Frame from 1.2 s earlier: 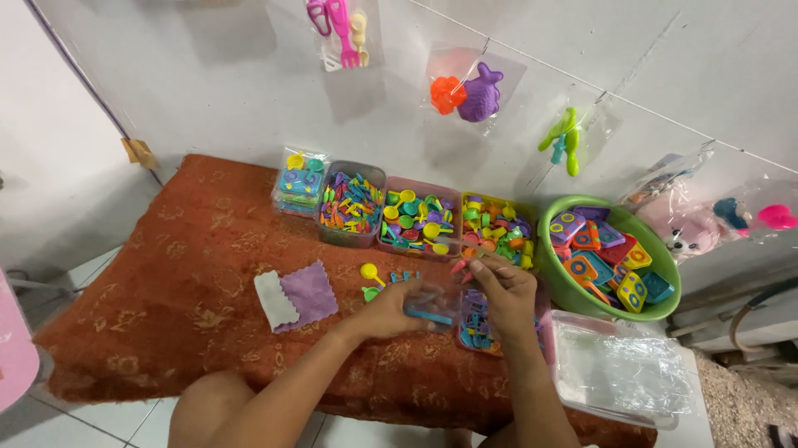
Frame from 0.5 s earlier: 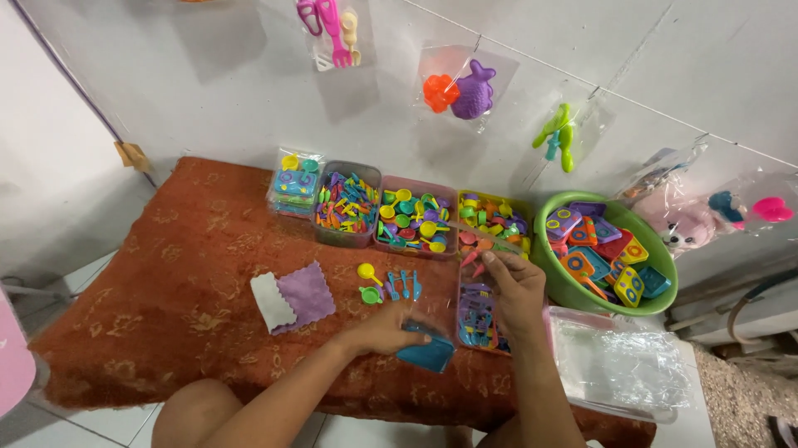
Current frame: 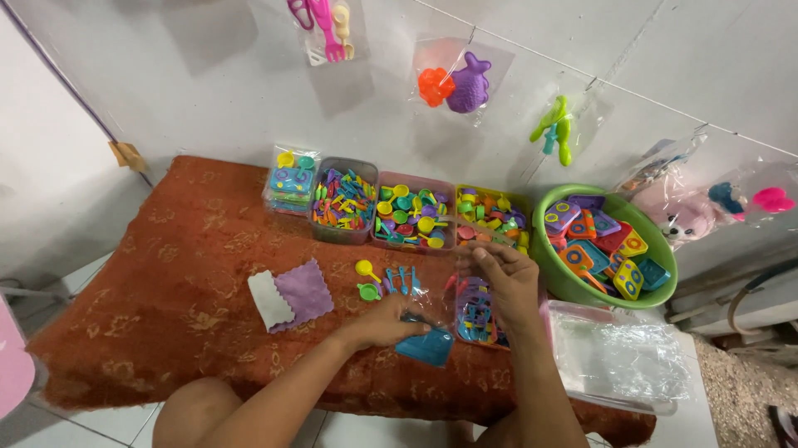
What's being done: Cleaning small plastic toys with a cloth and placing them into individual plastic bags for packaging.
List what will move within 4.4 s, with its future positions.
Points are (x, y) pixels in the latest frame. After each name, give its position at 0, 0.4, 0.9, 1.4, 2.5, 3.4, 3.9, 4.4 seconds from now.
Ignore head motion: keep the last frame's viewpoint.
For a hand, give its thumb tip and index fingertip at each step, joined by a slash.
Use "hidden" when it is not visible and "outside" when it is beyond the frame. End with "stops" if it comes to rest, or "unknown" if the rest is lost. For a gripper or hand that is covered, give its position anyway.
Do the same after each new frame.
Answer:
clear plastic bag: (445, 289) (439, 274) (448, 264) (432, 256) (436, 248) (403, 252) (378, 217) (378, 212)
blue rectangular toy stove: (425, 343) (423, 327) (427, 321) (424, 311) (425, 294) (390, 293) (363, 275) (366, 257)
small red toy utensils: (458, 273) (443, 262) (434, 286) (427, 287) (432, 276) (393, 299) (363, 278) hidden
left hand: (426, 334)/(431, 329) (422, 316)/(427, 308) (425, 315)/(434, 307) (421, 304)/(425, 300) (419, 291)/(425, 277) (397, 238)/(403, 228) (368, 222)/(371, 212) (371, 223)/(374, 214)
right hand: (476, 251)/(472, 243) (457, 262)/(454, 248) (455, 262)/(452, 252) (446, 273)/(443, 264) (442, 271)/(448, 258) (422, 280)/(422, 260) (383, 303)/(377, 290) (379, 312)/(379, 307)

